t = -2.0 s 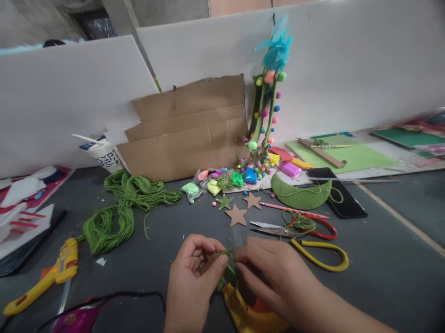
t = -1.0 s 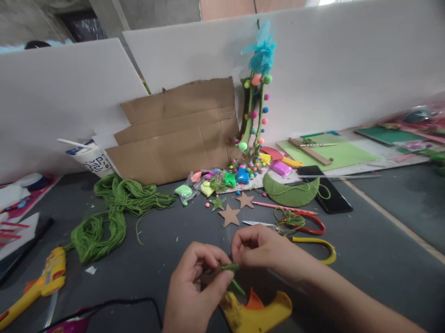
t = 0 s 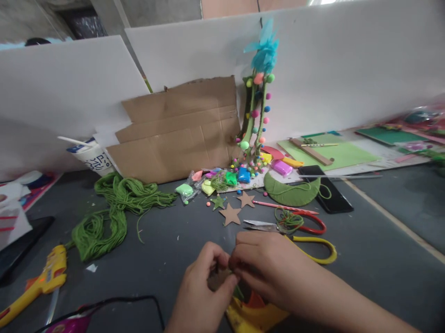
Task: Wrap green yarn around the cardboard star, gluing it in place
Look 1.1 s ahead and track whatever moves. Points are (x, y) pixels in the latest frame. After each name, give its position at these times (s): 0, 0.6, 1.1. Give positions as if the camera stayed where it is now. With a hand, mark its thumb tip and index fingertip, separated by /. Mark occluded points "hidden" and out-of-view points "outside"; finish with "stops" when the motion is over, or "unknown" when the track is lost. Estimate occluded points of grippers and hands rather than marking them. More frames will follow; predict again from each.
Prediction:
cardboard star partly wrapped in green yarn: (224, 278) (233, 288) (221, 264)
strand of green yarn: (232, 269) (238, 274) (232, 254)
left hand: (227, 275)/(226, 272) (237, 282)/(227, 285) (226, 256)/(208, 255)
right hand: (239, 266)/(240, 275) (242, 276)/(243, 269) (231, 262)/(234, 263)

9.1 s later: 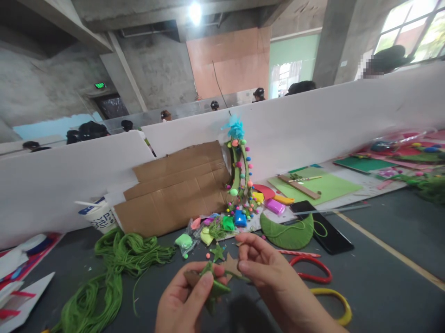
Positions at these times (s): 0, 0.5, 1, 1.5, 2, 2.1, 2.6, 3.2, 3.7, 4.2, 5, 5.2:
cardboard star partly wrapped in green yarn: (207, 283) (219, 287) (221, 286) (218, 285) (215, 285) (215, 285) (214, 284) (220, 288) (211, 284) (212, 285) (212, 289) (212, 289)
strand of green yarn: (235, 274) (243, 285) (250, 284) (250, 287) (248, 287) (248, 287) (245, 284) (230, 270) (227, 276) (225, 273) (226, 277) (226, 279)
left hand: (219, 270)/(213, 268) (230, 276)/(228, 277) (231, 275)/(225, 276) (230, 273)/(224, 273) (227, 271)/(222, 272) (226, 272)/(221, 271) (223, 268)/(218, 267) (228, 276)/(225, 275) (218, 269)/(217, 266) (222, 273)/(220, 275) (222, 276)/(219, 278) (221, 276)/(218, 279)
right hand: (238, 263)/(236, 239) (236, 260)/(234, 256) (253, 258)/(241, 238) (254, 268)/(242, 243) (251, 267)/(240, 241) (250, 264)/(239, 241) (251, 275)/(239, 243) (239, 267)/(224, 253) (232, 285)/(217, 274) (235, 284)/(222, 284) (234, 289)/(223, 295) (234, 294)/(225, 299)

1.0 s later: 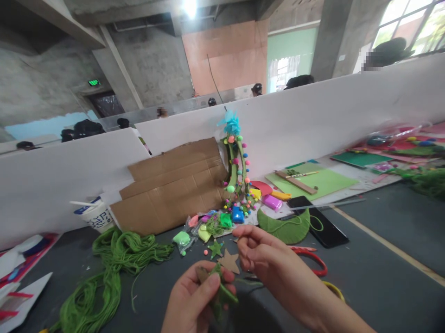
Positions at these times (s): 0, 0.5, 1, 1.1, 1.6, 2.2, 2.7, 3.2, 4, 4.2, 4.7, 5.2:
cardboard star partly wrapped in green yarn: (216, 283) (213, 283) (210, 282) (210, 282) (209, 281) (214, 285) (206, 282) (207, 282) (207, 286) (207, 286) (217, 296) (220, 293)
strand of green yarn: (245, 280) (245, 283) (243, 283) (243, 284) (240, 280) (226, 267) (222, 272) (221, 270) (221, 274) (221, 275) (227, 291) (232, 280)
left hand: (226, 272)/(220, 273) (225, 270)/(219, 270) (221, 269)/(217, 269) (221, 269)/(216, 269) (218, 266)/(213, 265) (222, 273)/(220, 272) (213, 266)/(212, 264) (217, 270)/(216, 272) (217, 273)/(214, 275) (217, 273)/(213, 276) (223, 301)/(229, 307) (234, 290)/(228, 291)
right hand: (248, 255)/(236, 235) (249, 264)/(237, 240) (246, 263)/(235, 238) (245, 261)/(234, 238) (246, 271)/(235, 239) (234, 264)/(220, 250) (227, 282)/(213, 271) (230, 281)/(218, 281) (229, 285)/(219, 292) (229, 290)/(221, 295) (237, 290)/(235, 300) (231, 278)/(233, 280)

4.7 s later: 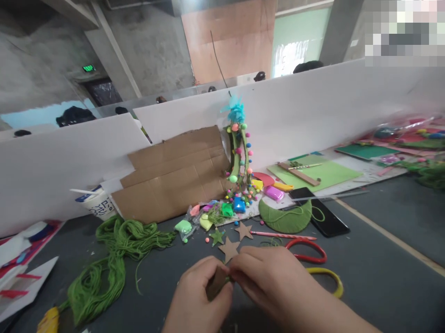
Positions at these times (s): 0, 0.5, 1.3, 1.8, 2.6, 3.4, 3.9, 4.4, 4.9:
cardboard star partly wrapped in green yarn: (220, 280) (223, 278) (217, 274) (224, 280) (218, 266) (225, 286) (218, 262) (218, 258) (221, 274)
strand of green yarn: (230, 276) (236, 266) (229, 265) (236, 270) (228, 259) (238, 277) (231, 256) (230, 253) (233, 266)
left hand: (226, 285)/(232, 291) (238, 275)/(231, 276) (224, 276)/(228, 280) (236, 283)/(233, 282) (226, 260)/(224, 252) (237, 294)/(235, 291) (230, 261)/(222, 257) (226, 254)/(220, 252) (229, 278)/(229, 285)
right hand: (240, 275)/(237, 285) (234, 264)/(237, 266) (237, 275)/(236, 287) (235, 269)/(238, 269) (232, 269)/(229, 285) (239, 271)/(239, 277) (226, 257)/(228, 257) (230, 257)/(229, 264) (239, 265)/(238, 274)

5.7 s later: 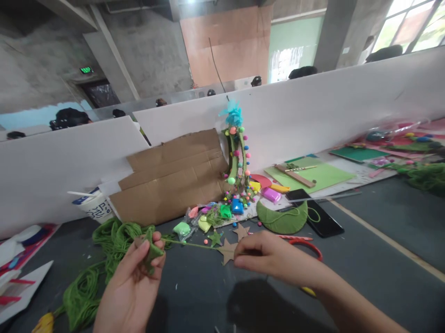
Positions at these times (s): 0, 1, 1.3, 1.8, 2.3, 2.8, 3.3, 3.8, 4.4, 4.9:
cardboard star partly wrapped in green yarn: (149, 250) (171, 248) (216, 264) (214, 262) (218, 266) (216, 259) (224, 279) (226, 271) (217, 256) (220, 272)
strand of green yarn: (202, 246) (249, 244) (229, 252) (227, 256) (230, 258) (226, 257) (237, 275) (238, 263) (228, 253) (232, 264)
left hand: (153, 246)/(148, 240) (178, 240)/(174, 237) (225, 258)/(220, 256) (224, 257)/(219, 253) (226, 263)/(222, 259) (222, 257)/(218, 257) (233, 288)/(232, 290) (237, 274)/(230, 271) (225, 254)/(221, 255) (229, 277)/(228, 282)
right hand: (237, 259)/(237, 271) (296, 225)/(291, 247) (242, 236)/(230, 226) (229, 259)/(221, 251) (231, 262)/(227, 273) (231, 268)/(224, 275) (244, 272)/(245, 281) (234, 263)/(237, 263) (228, 258)/(228, 268) (239, 263)/(238, 273)

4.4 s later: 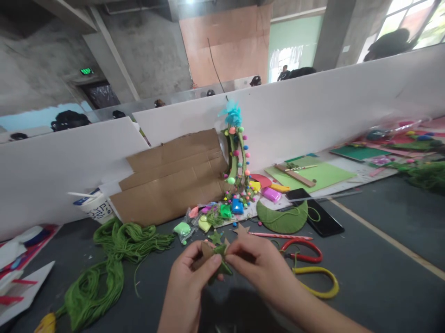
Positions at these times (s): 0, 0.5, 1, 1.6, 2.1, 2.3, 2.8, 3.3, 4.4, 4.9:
cardboard star partly wrapped in green yarn: (216, 256) (220, 272) (223, 269) (218, 255) (222, 268) (227, 274) (226, 270) (224, 264) (227, 283) (224, 265)
strand of green yarn: (227, 253) (232, 263) (235, 261) (229, 253) (235, 263) (237, 266) (238, 264) (235, 257) (235, 273) (237, 259)
left hand: (224, 254)/(221, 255) (229, 277)/(228, 281) (234, 274)/(227, 268) (224, 256)/(220, 251) (229, 276)/(229, 274) (237, 283)/(235, 278) (236, 274)/(230, 273) (231, 266)/(227, 265) (239, 294)/(231, 287) (233, 266)/(226, 263)
right hand: (228, 258)/(228, 267) (239, 263)/(238, 273) (231, 264)/(235, 263) (231, 260)/(229, 270) (239, 259)/(238, 270) (236, 264)/(238, 267) (232, 262)/(235, 261) (226, 258)/(231, 262) (231, 270)/(236, 273) (226, 262)/(236, 265)

